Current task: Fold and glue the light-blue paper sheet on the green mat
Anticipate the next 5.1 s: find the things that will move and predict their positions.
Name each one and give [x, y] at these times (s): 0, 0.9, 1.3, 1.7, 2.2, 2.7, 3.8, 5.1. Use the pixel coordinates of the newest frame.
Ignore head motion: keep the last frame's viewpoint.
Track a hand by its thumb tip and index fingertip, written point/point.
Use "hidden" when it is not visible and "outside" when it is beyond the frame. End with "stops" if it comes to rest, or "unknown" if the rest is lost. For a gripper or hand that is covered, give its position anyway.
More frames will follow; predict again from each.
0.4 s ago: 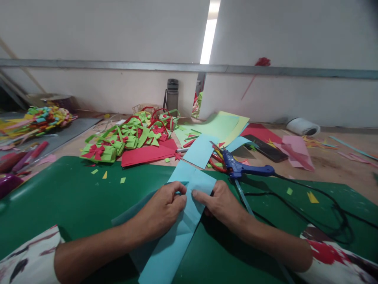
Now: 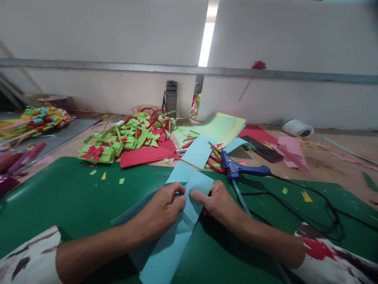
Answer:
left hand: [187, 198]/[187, 201] [190, 199]/[189, 203] [190, 199]/[190, 206] [188, 199]/[187, 207] [191, 200]/[185, 209] [187, 205]/[185, 205] [188, 200]/[181, 210] [190, 202]/[184, 208]
right hand: [191, 193]/[204, 205] [191, 190]/[205, 200] [192, 191]/[206, 199] [194, 194]/[207, 197] [194, 190]/[204, 196] [193, 198]/[201, 208] [193, 201]/[204, 212] [194, 201]/[206, 215]

